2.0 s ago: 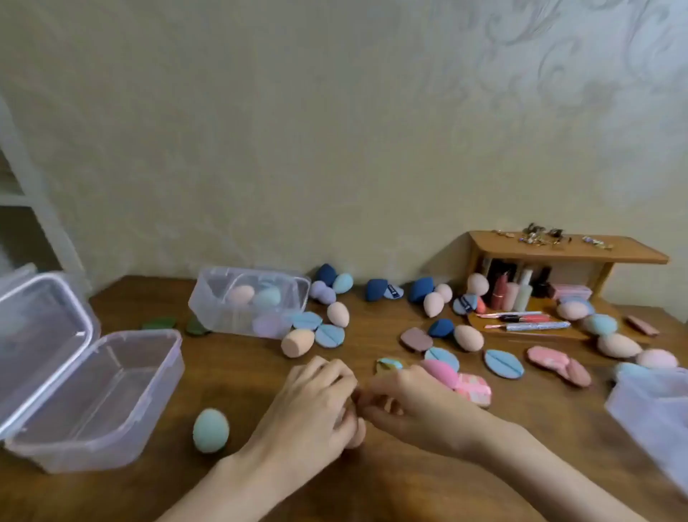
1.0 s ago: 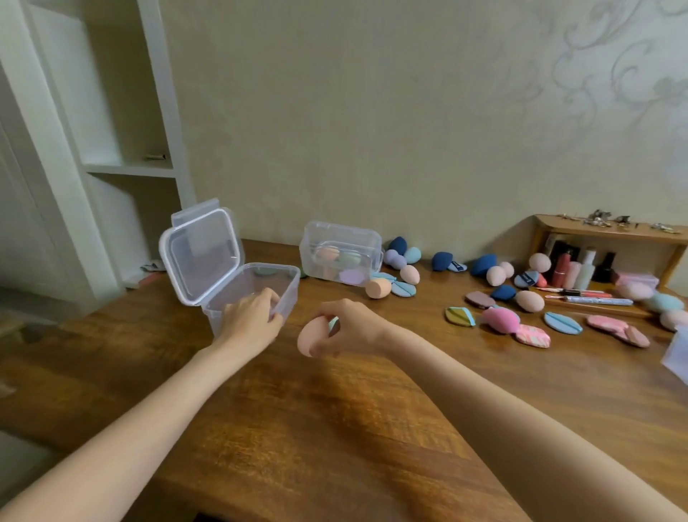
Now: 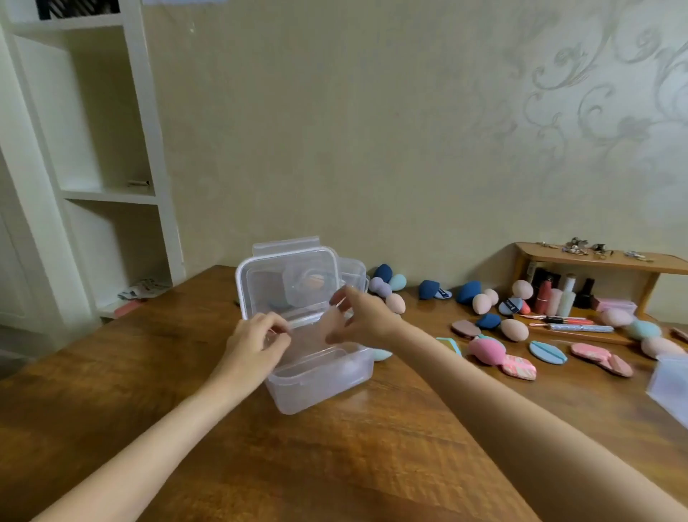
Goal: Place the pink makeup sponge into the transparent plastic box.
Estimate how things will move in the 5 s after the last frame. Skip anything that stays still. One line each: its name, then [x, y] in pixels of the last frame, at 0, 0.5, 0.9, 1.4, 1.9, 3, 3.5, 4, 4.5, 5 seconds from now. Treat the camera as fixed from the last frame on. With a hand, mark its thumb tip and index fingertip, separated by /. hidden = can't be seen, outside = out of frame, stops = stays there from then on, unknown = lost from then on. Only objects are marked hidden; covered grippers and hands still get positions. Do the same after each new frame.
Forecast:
clear plastic box with hinged lid: [316, 355] [313, 351] [326, 359] [336, 361] [367, 361] [375, 359] [401, 360] [389, 352] [422, 356] [429, 358]
pale pink makeup sponge: [333, 324] [284, 358] [297, 356] [300, 361] [331, 366] [333, 371] [359, 373] [347, 367] [378, 368] [384, 367]
pale pink makeup sponge: [394, 303] [394, 303] [394, 303] [394, 303] [412, 254] [353, 359] [376, 361] [364, 355] [397, 357] [405, 357]
pale pink makeup sponge: [514, 330] [514, 330] [514, 330] [514, 330] [514, 330] [514, 330] [514, 330] [514, 330] [512, 304] [431, 347]
left hand: [294, 331]/[297, 333] [291, 342]/[292, 311] [299, 355]/[307, 323] [300, 359]/[309, 326] [333, 364]/[335, 332] [359, 360]/[338, 317] [380, 354]/[363, 315] [372, 348]/[352, 313] [406, 348]/[388, 307] [419, 349]/[402, 308]
right hand: [325, 338]/[330, 304] [288, 358]/[286, 346] [315, 353]/[310, 351] [386, 309]/[389, 306] [405, 256]/[411, 245] [449, 350]/[432, 325] [442, 344]/[440, 321] [436, 317]/[410, 305] [505, 314]/[504, 319] [432, 349]/[428, 335]

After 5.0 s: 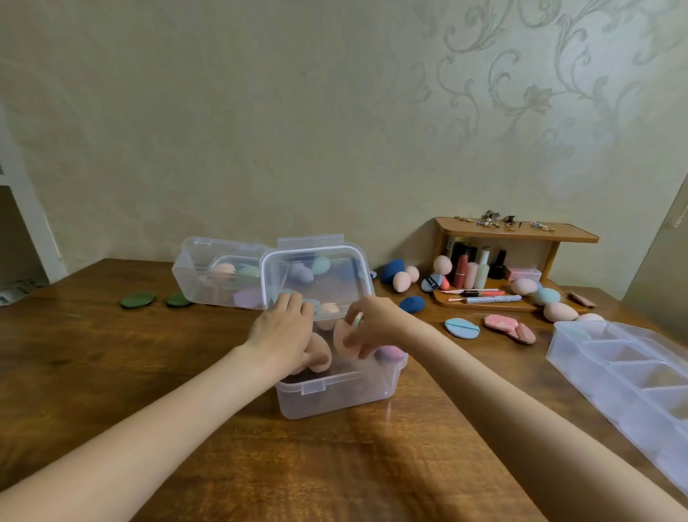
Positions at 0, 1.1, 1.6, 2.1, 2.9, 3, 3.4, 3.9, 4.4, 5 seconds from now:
pale pink makeup sponge: [401, 282] [398, 276] [361, 324] [362, 344] [369, 338] [367, 338] [369, 338] hidden hidden [383, 349]
pale pink makeup sponge: [412, 273] [412, 273] [412, 273] [412, 273] [409, 270] [414, 268] [367, 279] [324, 351] [315, 357] [306, 371]
left hand: [330, 344]/[313, 299] [334, 346]/[347, 326] [331, 346]/[350, 327] [327, 344]/[352, 318] [335, 348]/[373, 319] [334, 348]/[372, 319] [336, 344]/[372, 313] [315, 344]/[346, 315] [320, 336]/[330, 334] [320, 348]/[345, 327]
right hand: [345, 342]/[343, 326] [390, 284]/[398, 284] [364, 330]/[346, 316] [358, 324]/[356, 317] [403, 286]/[408, 279] [405, 281]/[408, 275] [365, 285]/[365, 289] [327, 359]/[324, 351] [310, 356]/[324, 354] [345, 321]/[359, 341]

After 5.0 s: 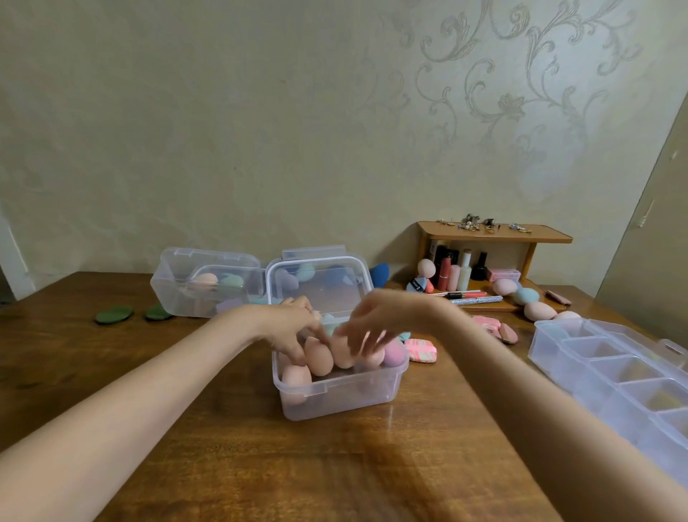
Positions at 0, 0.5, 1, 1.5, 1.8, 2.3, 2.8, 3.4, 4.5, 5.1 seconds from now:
clear plastic box with hinged lid: [337, 361] [343, 359] [341, 359] [333, 362] [334, 361] [334, 362] [336, 362] [336, 361] [325, 365] [287, 366]
pale pink makeup sponge: [342, 350] [342, 350] [342, 350] hidden hidden hidden hidden hidden hidden [291, 351]
pale pink makeup sponge: [370, 356] [370, 356] [370, 356] [370, 356] [364, 354] [356, 350] [347, 345] [367, 343] [355, 348] [309, 348]
pale pink makeup sponge: [296, 382] [303, 380] [300, 379] [295, 382] [295, 382] [295, 389] [297, 389] [295, 389] [284, 391] [233, 393]
pale pink makeup sponge: [426, 268] [427, 265] [417, 257] [335, 351] [323, 366] [320, 364] [325, 367] [326, 369] [319, 368] [269, 377]
left hand: [310, 358]/[333, 335] [314, 358]/[348, 332] [313, 355]/[348, 330] [309, 358]/[345, 329] [312, 357]/[336, 335] [323, 370]/[332, 342] [319, 370]/[331, 340] [322, 369]/[343, 336] [314, 368]/[345, 330] [274, 376]/[299, 339]
right hand: [334, 330]/[348, 349] [422, 283]/[422, 267] [413, 272]/[415, 255] [331, 342]/[336, 348] [317, 363]/[335, 373] [326, 360]/[337, 366] [360, 332]/[341, 317] [363, 337]/[359, 325] [352, 333]/[357, 316] [359, 303]/[345, 303]

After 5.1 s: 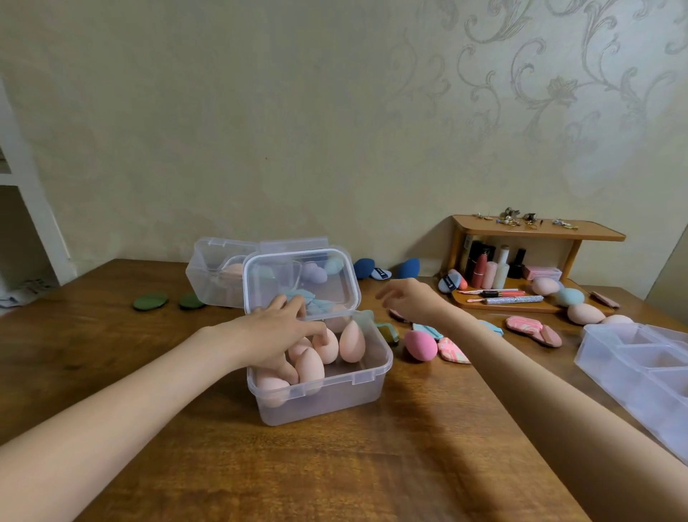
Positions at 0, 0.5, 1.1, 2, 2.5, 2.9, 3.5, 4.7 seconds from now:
clear plastic box with hinged lid: [319, 361] [302, 363] [379, 355] [376, 353] [372, 349] [373, 350] [407, 354] [434, 358]
pale pink makeup sponge: [325, 346] [309, 347] hidden hidden hidden hidden [436, 338] [436, 338]
pale pink makeup sponge: [273, 389] [249, 395] [350, 371] [350, 371] hidden hidden hidden hidden
peach flat-cut makeup sponge: [338, 317] [352, 292] [382, 350] [363, 350] [341, 374] [335, 379] [375, 384] [391, 391]
left hand: [306, 370]/[331, 334] [292, 373]/[318, 335] [356, 341]/[375, 309] [349, 343]/[343, 341] [341, 336]/[345, 338] [349, 353]/[351, 353] [394, 360]/[421, 343] [421, 361]/[444, 345]
right hand: [392, 298]/[376, 298] [344, 291]/[352, 283] [378, 352]/[362, 337] [367, 350]/[354, 334] [337, 360]/[347, 356] [359, 366]/[346, 374] [462, 271]/[454, 282] [528, 293]/[534, 278]

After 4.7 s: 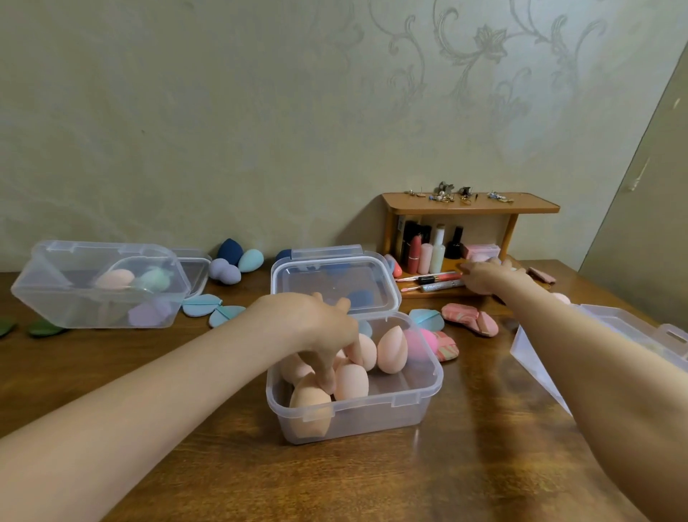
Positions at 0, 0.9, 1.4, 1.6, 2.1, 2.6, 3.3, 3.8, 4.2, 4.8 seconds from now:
clear plastic box with hinged lid: [351, 371] [348, 359] [341, 357] [340, 355] [350, 356] [350, 357] [349, 356] stops
peach flat-cut makeup sponge: [311, 410] [308, 388] stops
pale pink makeup sponge: [479, 262] [384, 357] [367, 370] [365, 370] [370, 365] stops
pale pink makeup sponge: [522, 297] [522, 297] [522, 297] [522, 297] [522, 297] [510, 297] [509, 297] [395, 342] [397, 363] [390, 355]
pale pink makeup sponge: [559, 299] [559, 299] [559, 299] [559, 299] [559, 299] [559, 299] [559, 299] [559, 299] [559, 299] [509, 282]
left hand: [333, 380]/[365, 352] [340, 377]/[348, 353] [328, 382]/[353, 339] [338, 374]/[359, 329] [366, 366]/[388, 348] [371, 372]/[385, 350] [372, 373]/[387, 346] [368, 353]/[383, 332] [345, 357]/[361, 348] [351, 366]/[364, 327]
right hand: [465, 276]/[471, 259] [389, 374]/[359, 354] [354, 378]/[354, 364] [348, 364]/[354, 360] [427, 274]/[432, 293] [490, 287]/[513, 278] [501, 297]/[527, 285] [408, 356]/[383, 344] [383, 367]/[370, 350] [516, 286]/[529, 280]

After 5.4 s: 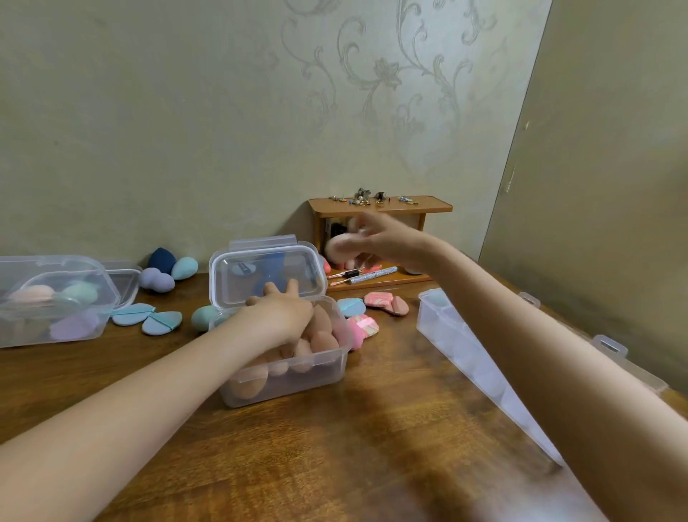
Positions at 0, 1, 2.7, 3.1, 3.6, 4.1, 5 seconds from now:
clear plastic box with hinged lid: [279, 348] [252, 346] [273, 337] [273, 337] [253, 343] [251, 345] [238, 343]
pale pink makeup sponge: [343, 249] [226, 377] hidden [219, 391] stops
pale pink makeup sponge: [32, 294] [32, 294] [20, 276] [104, 256] [262, 347] [252, 367] [247, 376]
left hand: [293, 340]/[299, 312] [223, 344]/[230, 336] outside [86, 268]/[104, 267] [234, 369]/[251, 361] [218, 374]/[228, 379] [259, 344]/[282, 336]
right hand: [338, 249]/[344, 242] [229, 368]/[231, 357] [2, 265]/[30, 272] [117, 253]/[89, 248] [267, 335]/[242, 341] [250, 362]/[233, 364] [347, 350]/[324, 329]

